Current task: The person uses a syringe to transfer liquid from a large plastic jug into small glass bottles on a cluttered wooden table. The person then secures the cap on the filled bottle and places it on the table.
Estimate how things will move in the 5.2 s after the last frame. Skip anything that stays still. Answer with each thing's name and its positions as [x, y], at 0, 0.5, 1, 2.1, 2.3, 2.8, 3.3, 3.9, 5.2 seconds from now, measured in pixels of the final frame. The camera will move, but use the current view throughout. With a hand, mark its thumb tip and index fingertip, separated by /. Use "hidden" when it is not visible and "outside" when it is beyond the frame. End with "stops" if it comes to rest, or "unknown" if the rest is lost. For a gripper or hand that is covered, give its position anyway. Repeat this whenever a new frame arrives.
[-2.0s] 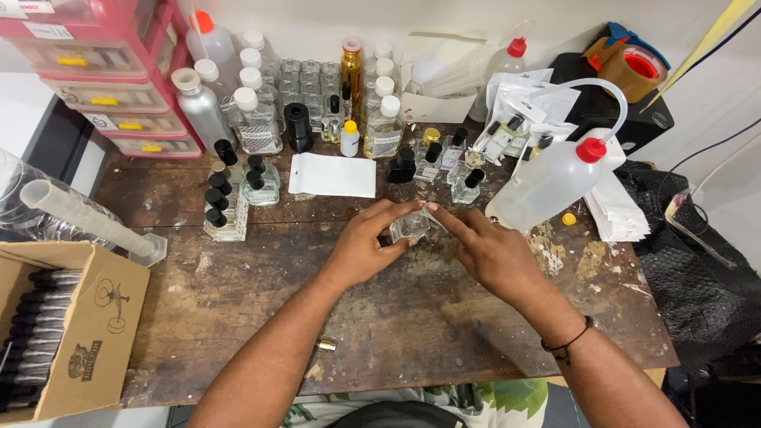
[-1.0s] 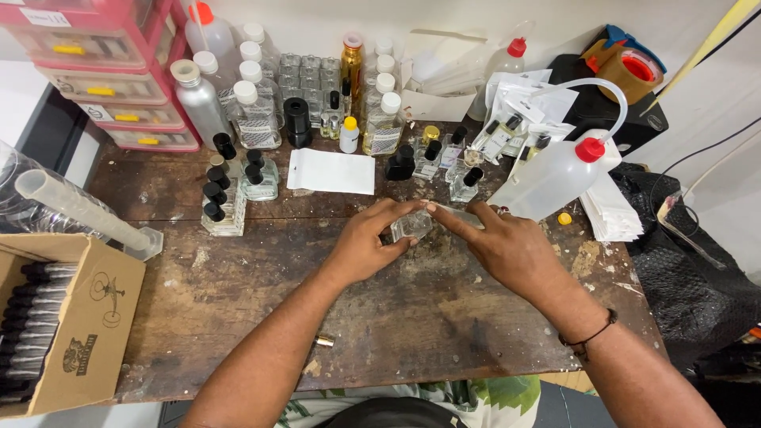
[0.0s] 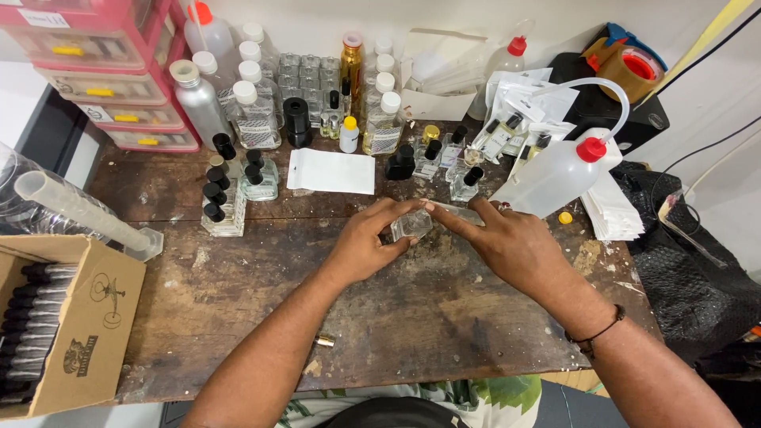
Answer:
right hand: [475, 227]/[436, 210] [477, 228]/[436, 211] [480, 226]/[435, 212] [485, 224]/[433, 211] [484, 225]/[433, 211] [484, 225]/[433, 212] [486, 223]/[435, 211] stops

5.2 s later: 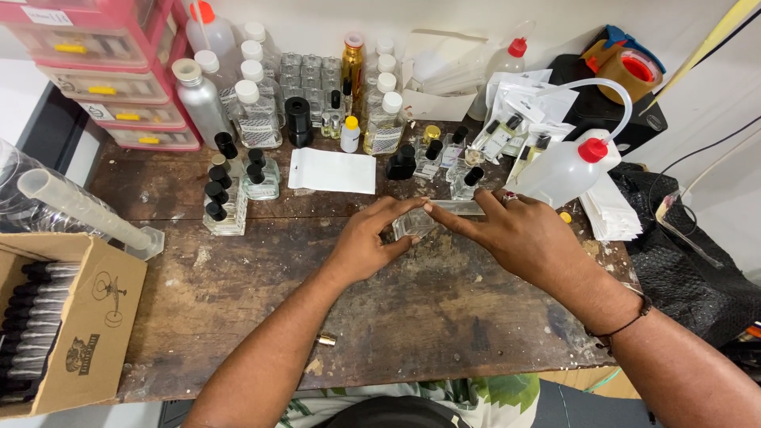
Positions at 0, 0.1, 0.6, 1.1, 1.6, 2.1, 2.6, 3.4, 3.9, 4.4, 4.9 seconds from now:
clear square glass perfume bottle: [413, 224] [413, 223] [413, 224] [413, 224] [412, 224] [412, 224] [412, 225] [397, 203] [394, 199] stops
small clear graduated cylinder: [463, 207] [463, 207] [462, 206] [462, 206] [463, 206] [463, 206] [463, 207] [449, 182] [442, 183] stops
gold spray pump with dip tube: [326, 339] [326, 339] [326, 339] [326, 339] [326, 339] [326, 339] [326, 339] [326, 339] [326, 339] [320, 348] [400, 292]
left hand: [413, 240]/[422, 202] [411, 240]/[422, 203] [411, 241]/[421, 202] [411, 239]/[422, 202] [412, 240]/[422, 201] [412, 240]/[421, 201] [412, 242]/[420, 202] [400, 219]/[398, 177] [397, 213]/[394, 174] [394, 213]/[387, 172] [393, 214]/[387, 172]
right hand: [490, 219]/[439, 211] [491, 220]/[438, 212] [491, 219]/[439, 212] [490, 218]/[437, 211] [488, 219]/[438, 211] [489, 219]/[438, 210] [486, 219]/[438, 211] [440, 195]/[455, 165] [446, 217]/[464, 196] [328, 339]/[333, 319] [366, 317]/[367, 308]

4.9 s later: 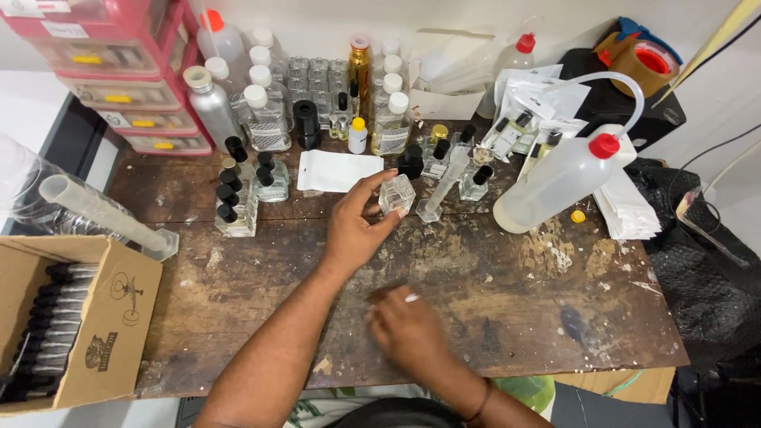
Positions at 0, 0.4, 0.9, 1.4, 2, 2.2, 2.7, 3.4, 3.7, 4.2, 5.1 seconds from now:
clear square glass perfume bottle: [396, 195] [411, 208] [416, 213] [428, 224] [429, 231] [429, 232] [431, 230] [427, 301] [421, 295] [433, 246] [406, 249]
gold spray pump with dip tube: [406, 292] [478, 242] [464, 225] [447, 210] [444, 218] [445, 218] [447, 219] [449, 233] [450, 237] [450, 243] hidden
left hand: [399, 214]/[392, 172] [415, 224]/[411, 182] [417, 228]/[418, 189] [422, 244]/[427, 201] [428, 247]/[431, 206] [427, 246]/[432, 207] [426, 245]/[432, 206] [420, 303]/[442, 287] [422, 304]/[437, 284] [434, 261]/[441, 226] [362, 190]/[395, 182]
right hand: [374, 317]/[375, 307] [479, 249]/[486, 242] [467, 230]/[466, 223] [459, 213]/[446, 219] [442, 221]/[443, 218] [435, 223]/[457, 220] [444, 236]/[439, 210] [430, 297]/[450, 283] [434, 287]/[450, 288] [454, 223]/[450, 248] [413, 267]/[423, 269]

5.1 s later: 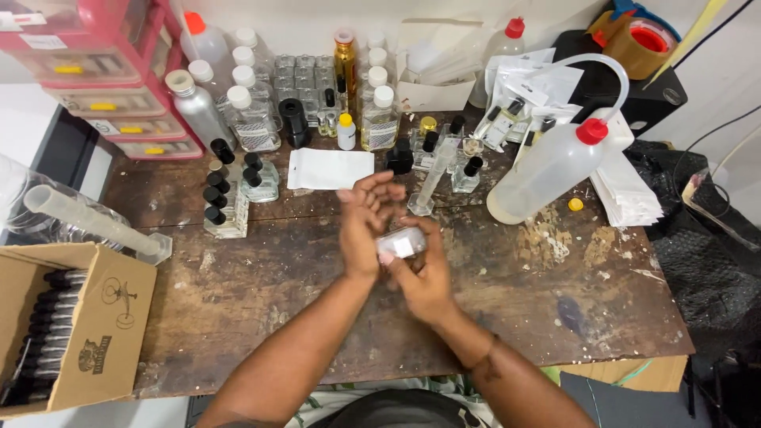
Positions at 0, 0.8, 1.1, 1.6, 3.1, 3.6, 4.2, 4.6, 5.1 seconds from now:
clear square glass perfume bottle: [401, 244] [383, 240] [400, 246] [393, 237] hidden [492, 269] [513, 243] [554, 244] [456, 236]
large plastic wash bottle with red cap and curved spout: [542, 175] [542, 175] [542, 175] [542, 175] [613, 284] [582, 193] [557, 172] [551, 176] [551, 176]
left hand: [344, 188]/[380, 177] [325, 191]/[372, 194] [342, 196]/[382, 199] [337, 195]/[384, 188] [591, 305]/[671, 281] [587, 236]/[593, 162] [566, 209]/[543, 139] [349, 214]/[381, 197] [287, 213]/[336, 197]
right hand: [407, 262]/[419, 264] [382, 243]/[384, 210] [399, 236]/[403, 221] [374, 253]/[385, 218] [468, 312]/[462, 293] [470, 277]/[475, 248] [494, 248]/[509, 222] [536, 238]/[549, 223] [453, 234]/[461, 212]

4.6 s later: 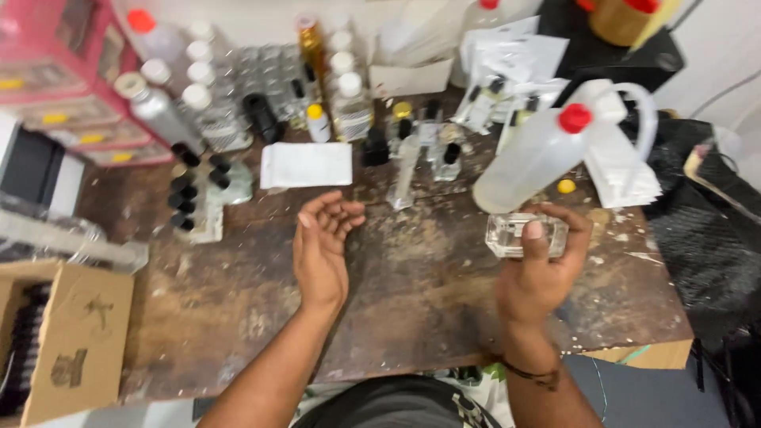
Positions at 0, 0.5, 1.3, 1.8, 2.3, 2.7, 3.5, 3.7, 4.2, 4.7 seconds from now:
clear square glass perfume bottle: [523, 235] [422, 230] [429, 228] [482, 217] [408, 250] [361, 266] [397, 251] [482, 217] [449, 222] [389, 253]
left hand: [305, 214]/[343, 192] [243, 215]/[297, 195] [253, 208]/[301, 193] [218, 215]/[267, 197] [271, 219]/[316, 208] [304, 212]/[343, 207] [280, 211]/[321, 194] [209, 211]/[248, 188] [248, 206]/[294, 190] [295, 203]/[339, 197]
right hand: [504, 231]/[519, 213] [417, 229]/[428, 204] [426, 240]/[443, 205] [487, 210]/[489, 191] [411, 248]/[413, 216] [341, 296]/[359, 234] [401, 248]/[403, 218] [486, 219]/[494, 199] [454, 219]/[458, 198] [389, 252]/[395, 219]

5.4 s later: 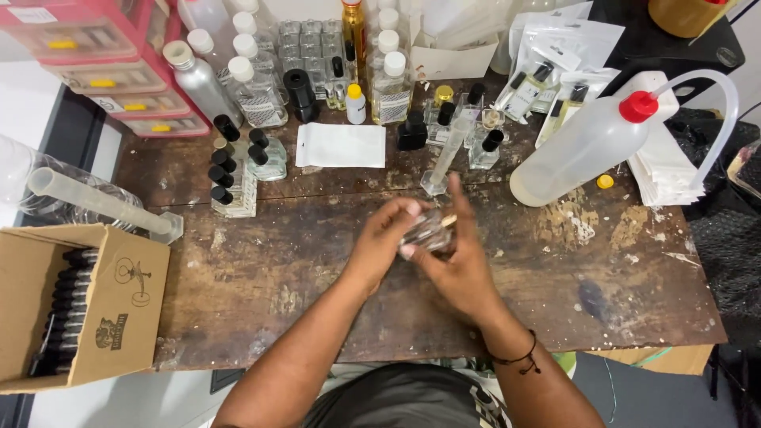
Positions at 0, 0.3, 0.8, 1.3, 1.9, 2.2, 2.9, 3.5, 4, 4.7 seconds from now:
clear square glass perfume bottle: [427, 232] [428, 220] [439, 232] [450, 228] [467, 237] [463, 238] [451, 230] [415, 231] [395, 249] [343, 217]
gold spray pump with dip tube: [448, 220] [446, 206] [460, 212] [473, 208] hidden hidden [465, 207] [413, 214] [396, 231] hidden
left hand: [411, 206]/[423, 203] [415, 216]/[421, 196] [419, 224]/[417, 194] [374, 198]/[391, 193] [302, 189]/[351, 173] [302, 190]/[351, 174] [325, 187]/[348, 223] [400, 214]/[424, 200] [396, 212]/[413, 225] [333, 190]/[348, 211]
right hand: [410, 251]/[455, 177] [420, 235]/[455, 176] [418, 224]/[431, 207] [445, 220]/[455, 196] [490, 212]/[465, 219] [483, 211]/[458, 223] [468, 215]/[454, 202] [399, 244]/[430, 223] [381, 262]/[400, 223] [567, 250]/[579, 195]

